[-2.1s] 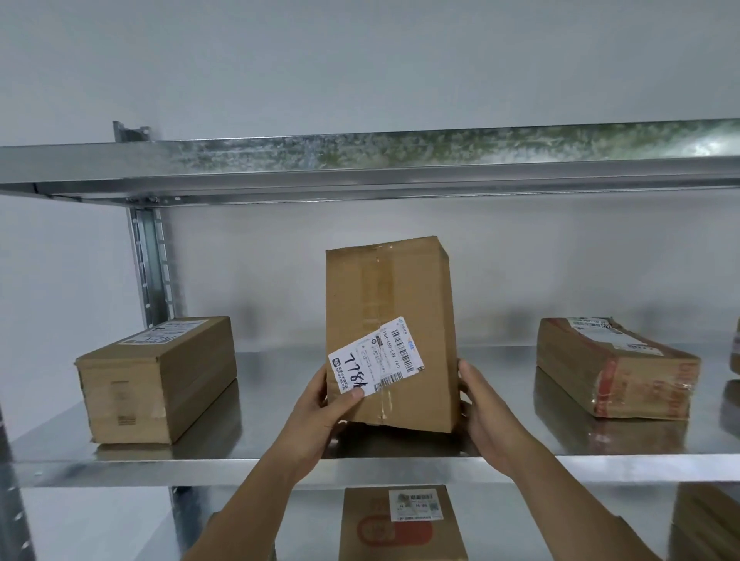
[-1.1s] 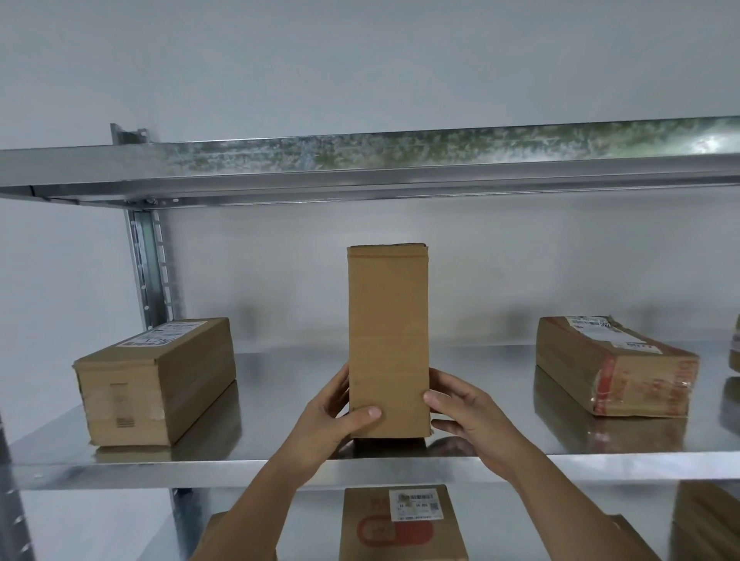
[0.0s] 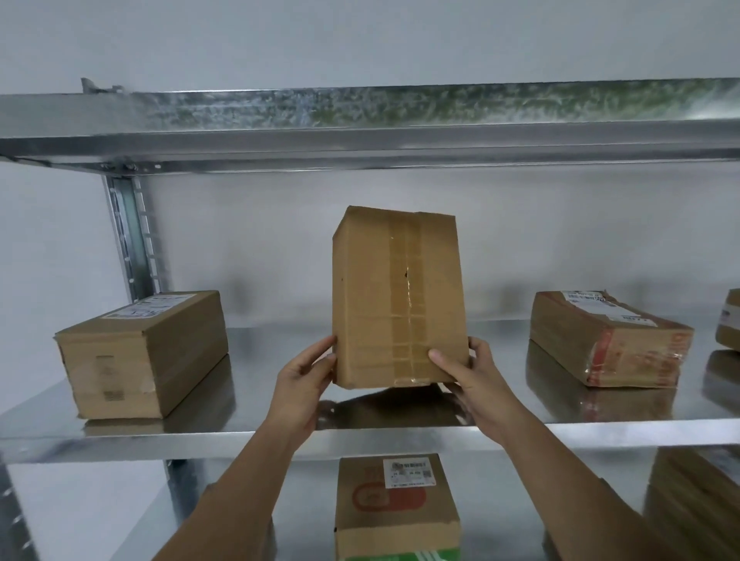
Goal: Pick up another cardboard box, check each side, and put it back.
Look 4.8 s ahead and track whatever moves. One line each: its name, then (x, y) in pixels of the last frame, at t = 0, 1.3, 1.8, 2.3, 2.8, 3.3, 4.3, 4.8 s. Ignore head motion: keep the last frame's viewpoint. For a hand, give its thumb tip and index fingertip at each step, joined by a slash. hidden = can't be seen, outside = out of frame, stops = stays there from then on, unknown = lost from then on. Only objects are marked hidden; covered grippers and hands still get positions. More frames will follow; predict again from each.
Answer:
large brown cardboard box with handwritten label: (399, 298) (394, 311) (395, 315) (394, 313) (403, 298) (397, 317) (377, 320) (400, 284)
left hand: (331, 353)/(337, 332) (353, 373)/(338, 338) (361, 373)/(340, 337) (362, 372)/(339, 336) (353, 348)/(350, 333) (386, 374)/(366, 337) (351, 369)/(357, 348) (364, 365)/(359, 310)
right hand: (429, 351)/(449, 335) (420, 372)/(444, 331) (418, 375)/(443, 332) (422, 368)/(443, 331) (440, 346)/(438, 327) (430, 364)/(422, 334) (427, 362)/(416, 343) (433, 295)/(416, 296)

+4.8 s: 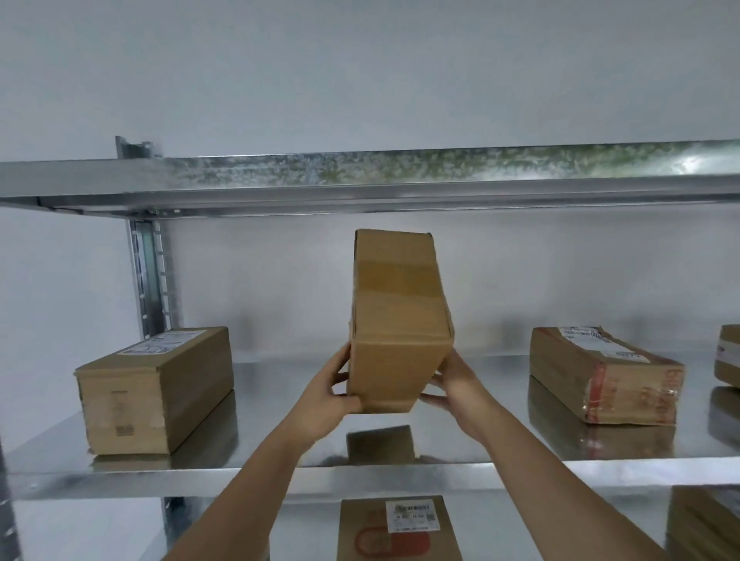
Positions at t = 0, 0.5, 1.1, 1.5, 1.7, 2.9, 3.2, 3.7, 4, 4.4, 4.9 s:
large brown cardboard box with handwritten label: (399, 322) (395, 348) (400, 357) (396, 351) (395, 332) (401, 360) (399, 361) (400, 381) (404, 394) (396, 398) (396, 401)
left hand: (366, 401)/(361, 346) (346, 322)/(393, 339) (350, 326)/(397, 344) (348, 325)/(396, 344) (349, 302)/(370, 324) (354, 308)/(389, 345) (353, 310)/(387, 347) (334, 341)/(379, 371) (333, 384)/(342, 373) (362, 344)/(357, 374) (376, 359)/(360, 390)
right hand: (430, 333)/(415, 333) (433, 343)/(401, 358) (435, 357)/(411, 376) (432, 343)/(418, 355) (439, 332)/(423, 339) (430, 310)/(402, 331) (428, 310)/(400, 331) (404, 316)/(391, 342) (387, 344)/(384, 344) (407, 357)/(427, 356) (401, 361)/(408, 380)

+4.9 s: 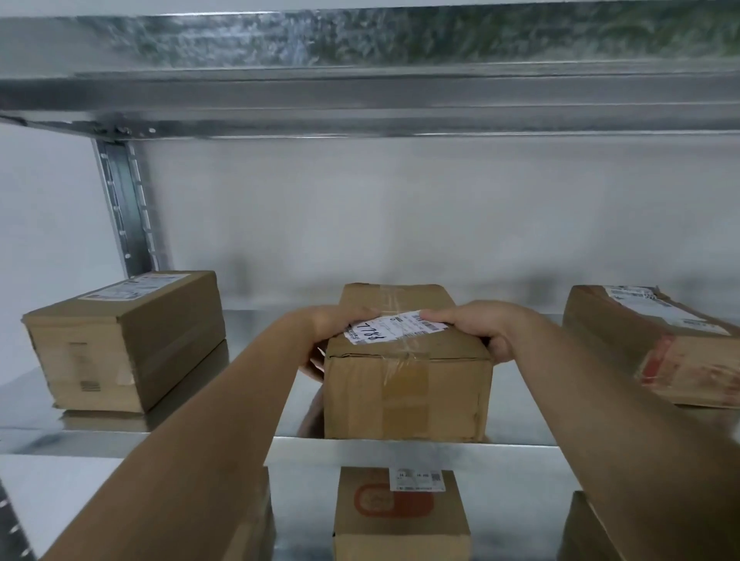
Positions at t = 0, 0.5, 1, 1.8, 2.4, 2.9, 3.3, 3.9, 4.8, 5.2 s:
large brown cardboard box with handwritten label: (406, 364) (408, 365) (406, 344) (402, 351) (406, 353) (405, 344) (406, 349) (401, 371) (402, 373) (406, 354)
left hand: (385, 317)/(364, 349) (385, 320)/(367, 349) (364, 319)/(367, 321) (394, 272)/(391, 303) (396, 280)/(389, 301) (361, 266)/(374, 294) (334, 311)/(351, 317) (367, 321)/(371, 341) (381, 328)/(379, 347) (377, 303)/(365, 330)
right hand: (414, 319)/(421, 341) (417, 326)/(423, 342) (449, 271)/(441, 293) (389, 273)/(401, 300) (399, 279)/(403, 297) (426, 273)/(413, 311) (417, 294)/(436, 327) (416, 319)/(428, 341) (415, 330)/(428, 349) (461, 270)/(433, 319)

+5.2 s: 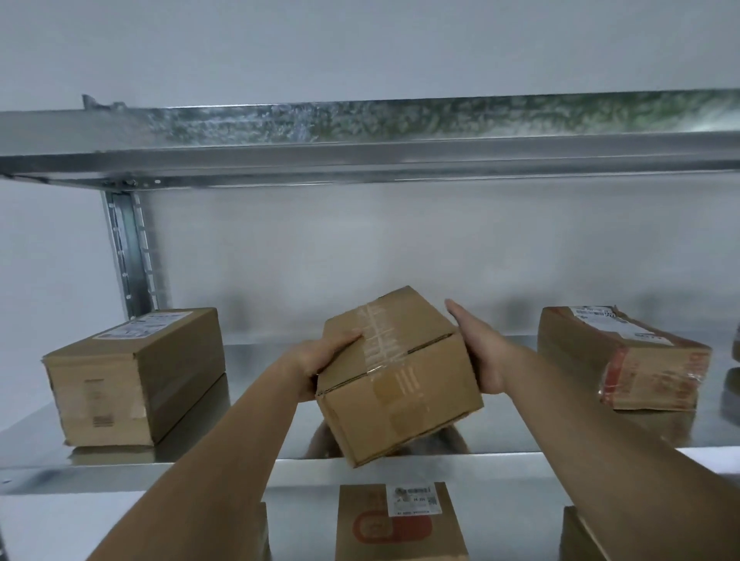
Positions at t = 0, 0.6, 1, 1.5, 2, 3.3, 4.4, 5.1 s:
large brown cardboard box with handwritten label: (398, 376) (391, 371) (394, 371) (395, 371) (392, 357) (406, 314) (405, 340) (404, 345)
left hand: (370, 330)/(359, 356) (390, 298)/(389, 324) (392, 296)/(389, 324) (390, 304)/(392, 325) (379, 273)/(391, 308) (406, 283)/(406, 288) (405, 247)/(396, 289) (401, 257)/(400, 286)
right hand: (442, 298)/(420, 343) (395, 304)/(409, 322) (396, 305)/(408, 325) (396, 308)/(406, 326) (393, 294)/(403, 314) (408, 284)/(413, 279) (401, 248)/(413, 292) (403, 259)/(412, 291)

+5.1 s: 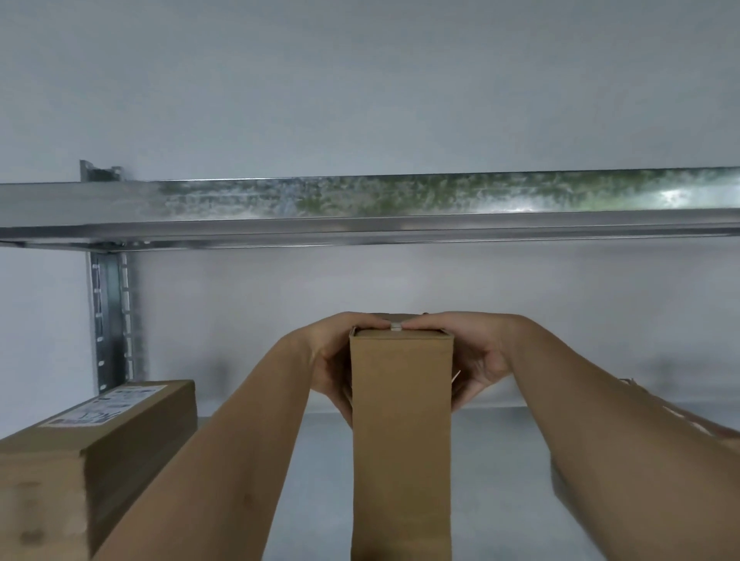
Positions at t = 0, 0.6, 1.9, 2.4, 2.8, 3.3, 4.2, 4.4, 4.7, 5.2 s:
large brown cardboard box with handwritten label: (401, 435) (402, 425) (393, 424) (395, 433) (397, 433) (395, 431) (391, 468) (398, 470) stops
left hand: (397, 331)/(396, 361) (358, 378)/(376, 402) (384, 323)/(368, 351) (386, 326)/(395, 352) (385, 337)/(394, 356) (364, 294)/(405, 346) (319, 459)/(343, 466) (312, 424)/(339, 452) (308, 426)/(355, 450) (319, 427)/(369, 459)
right hand: (399, 333)/(409, 367) (437, 410)/(420, 435) (407, 317)/(424, 355) (396, 332)/(412, 368) (396, 341)/(406, 367) (410, 297)/(403, 361) (379, 440)/(350, 424) (425, 384)/(417, 381) (471, 423)/(431, 447) (467, 434)/(428, 454)

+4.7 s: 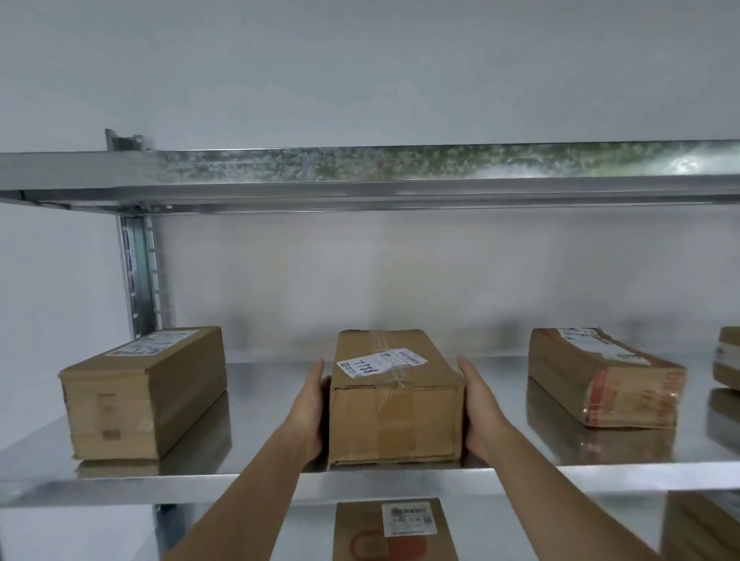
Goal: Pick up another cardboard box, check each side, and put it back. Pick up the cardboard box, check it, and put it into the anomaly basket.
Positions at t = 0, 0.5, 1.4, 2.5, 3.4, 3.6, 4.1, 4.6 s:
large brown cardboard box with handwritten label: (395, 398) (396, 397) (363, 395) stops
small dented cardboard box with red print: (605, 377) (605, 377) (605, 377) (615, 354) (628, 359) (629, 359) (619, 352) (625, 349)
left hand: (323, 358)/(361, 379) (332, 359)/(372, 385) (554, 325)/(522, 328) (600, 385)/(577, 359) (618, 378)/(588, 372) (633, 380)/(585, 370) (634, 377)/(583, 358) (601, 372)/(585, 362)
right hand: (456, 355)/(423, 376) (453, 365)/(420, 381) (625, 322)/(617, 344) (668, 390)/(655, 363) (689, 402)/(662, 363) (690, 401)/(663, 362) (677, 368)/(662, 362) (681, 375)/(661, 366)

